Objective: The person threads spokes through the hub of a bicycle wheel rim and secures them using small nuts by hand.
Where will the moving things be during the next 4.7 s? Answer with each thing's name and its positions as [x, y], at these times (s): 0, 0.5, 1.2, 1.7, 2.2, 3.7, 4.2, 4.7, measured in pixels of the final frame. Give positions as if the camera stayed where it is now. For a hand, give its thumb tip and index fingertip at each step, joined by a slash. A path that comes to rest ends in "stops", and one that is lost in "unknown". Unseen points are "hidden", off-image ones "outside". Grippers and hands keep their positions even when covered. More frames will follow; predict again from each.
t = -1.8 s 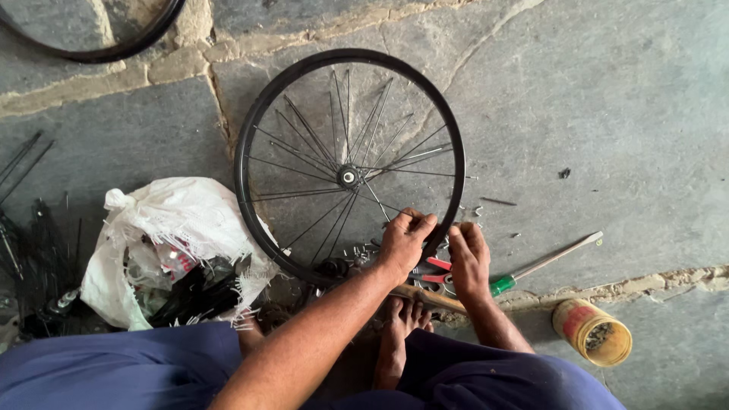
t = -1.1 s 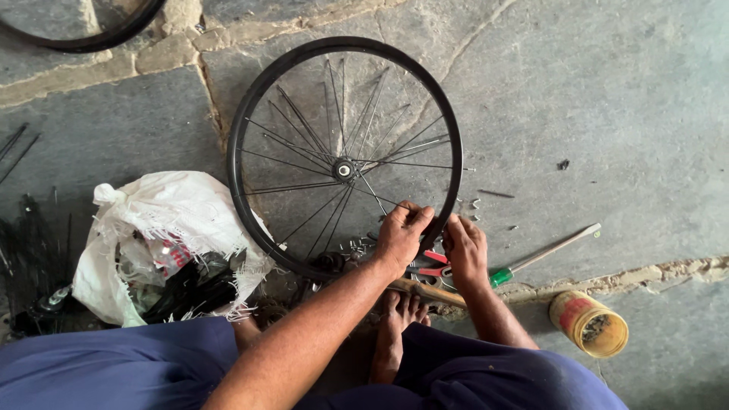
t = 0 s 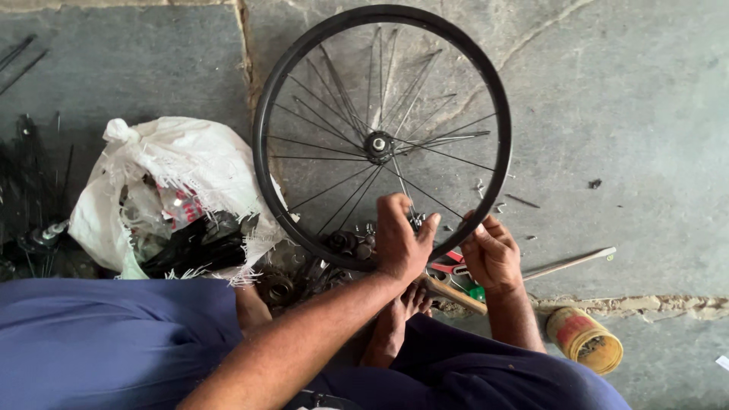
black spoked bicycle wheel: [382, 140] [384, 152] [384, 151] [380, 150] [379, 149] stops
left hand: [434, 214]/[409, 204] [436, 237]/[430, 237] [440, 231]/[433, 229] [441, 228]/[433, 228] [445, 226]/[445, 233] [456, 215]/[452, 220] stops
right hand: [479, 224]/[472, 215] [507, 215]/[488, 210] [486, 223]/[480, 214] [484, 222]/[480, 210] [486, 208]/[483, 198] [484, 245]/[476, 232] [482, 239]/[472, 232] [475, 245]/[471, 233]

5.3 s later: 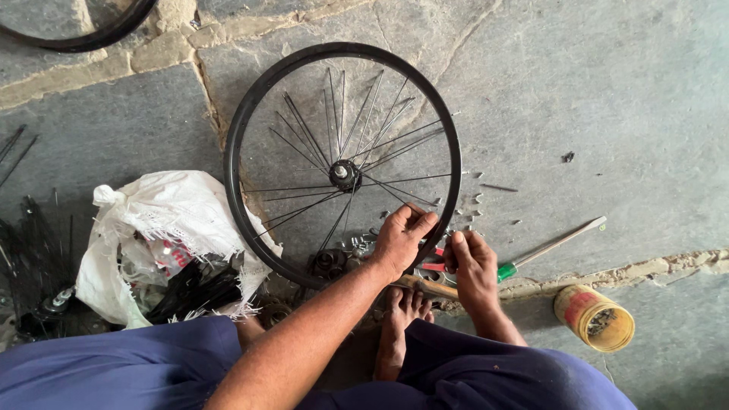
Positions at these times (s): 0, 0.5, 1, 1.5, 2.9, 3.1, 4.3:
left hand: [434, 216]/[431, 223] [433, 214]/[432, 220] [431, 216]/[429, 223] [430, 217]/[428, 223] [413, 205]/[403, 209] [328, 185]/[319, 190] [290, 155]/[289, 154]
right hand: [457, 235]/[449, 247] [457, 232]/[451, 245] [461, 226]/[446, 251] [457, 227]/[444, 249] [426, 231]/[422, 228] [430, 230]/[426, 227] [426, 227]/[422, 222]

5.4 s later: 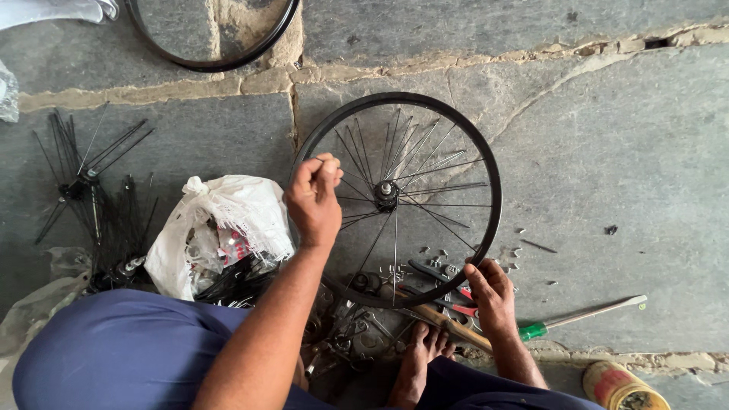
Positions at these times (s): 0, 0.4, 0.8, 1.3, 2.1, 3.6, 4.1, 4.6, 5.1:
left hand: [331, 163]/[330, 161] [364, 121]/[358, 123] [316, 107]/[289, 108] [379, 201]/[389, 220] [341, 185]/[334, 183] [458, 264]/[459, 275] [461, 265]/[464, 273] [460, 259]/[462, 265] [459, 257]/[461, 267]
right hand: [469, 267]/[466, 264] [469, 269]/[466, 267] [473, 271]/[469, 268] [472, 266]/[467, 265] [473, 269]/[469, 265] [511, 289]/[507, 281] [497, 275]/[492, 270] [490, 265]/[486, 260] [490, 264]/[487, 259]

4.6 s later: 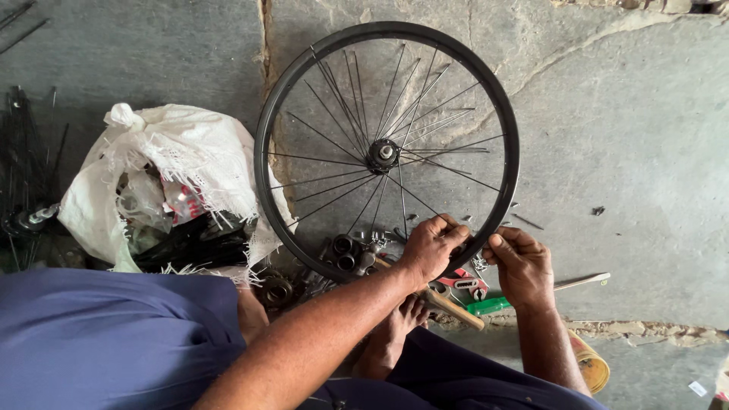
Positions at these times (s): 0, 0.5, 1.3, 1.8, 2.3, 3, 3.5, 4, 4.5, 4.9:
left hand: [467, 230]/[466, 236] [467, 229]/[466, 238] [461, 215]/[462, 229] [469, 221]/[461, 231] [461, 208]/[456, 214] [463, 205]/[460, 217] [468, 207]/[472, 223] [475, 212]/[477, 235] [470, 208]/[469, 226] [476, 208]/[479, 225]
right hand: [497, 239]/[493, 232] [497, 237]/[493, 231] [492, 232]/[488, 226] [492, 232]/[489, 229] [486, 243]/[482, 236] [514, 222]/[508, 218] [515, 224]/[507, 220] [509, 226]/[502, 222] [492, 236]/[487, 229] [495, 233]/[489, 225]

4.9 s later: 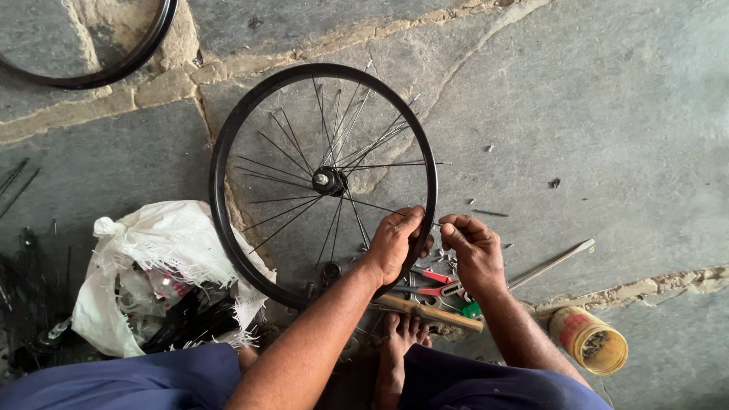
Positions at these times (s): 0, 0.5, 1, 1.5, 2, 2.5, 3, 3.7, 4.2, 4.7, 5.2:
black spoked bicycle wheel: [325, 184] [324, 185] [322, 185] [323, 187] [322, 183] [318, 184] [336, 175] [337, 174] [333, 179] [330, 178] [310, 179]
left hand: [419, 209]/[428, 224] [418, 209]/[424, 225] [416, 209]/[425, 223] [415, 208]/[422, 226] [414, 205]/[421, 221] [403, 198]/[412, 218] [396, 240]/[390, 235] [421, 243]/[421, 247] [418, 243]/[418, 249] [416, 244]/[418, 252] [393, 220]/[402, 227]
right hand: [447, 228]/[441, 222] [450, 222]/[445, 236] [444, 209]/[443, 240] [439, 216]/[444, 236] [441, 223]/[443, 227] [452, 208]/[432, 215] [453, 202]/[439, 206] [449, 213]/[435, 209] [448, 213]/[433, 207] [449, 213]/[435, 206] [455, 237]/[449, 229]

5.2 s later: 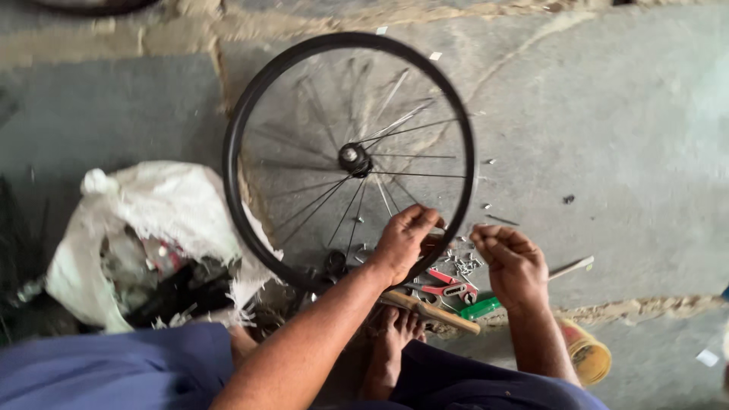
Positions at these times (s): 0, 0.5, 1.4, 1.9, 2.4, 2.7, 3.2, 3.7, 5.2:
black spoked bicycle wheel: [351, 162] [363, 169] [364, 172] [362, 169] stops
left hand: [433, 213]/[441, 222] [438, 212]/[444, 221] [437, 213]/[443, 223] [437, 212]/[444, 221] [438, 209]/[443, 220] [438, 209]/[444, 220] [437, 210]/[443, 220] [438, 208]/[445, 220] [352, 208]/[345, 199]
right hand: [494, 238]/[488, 229] [465, 238]/[458, 238] [460, 240]/[457, 235] [466, 225]/[457, 245] [475, 226]/[459, 248] [472, 225]/[453, 248] [463, 220]/[452, 246] [465, 224]/[459, 244] [450, 242]/[438, 240]

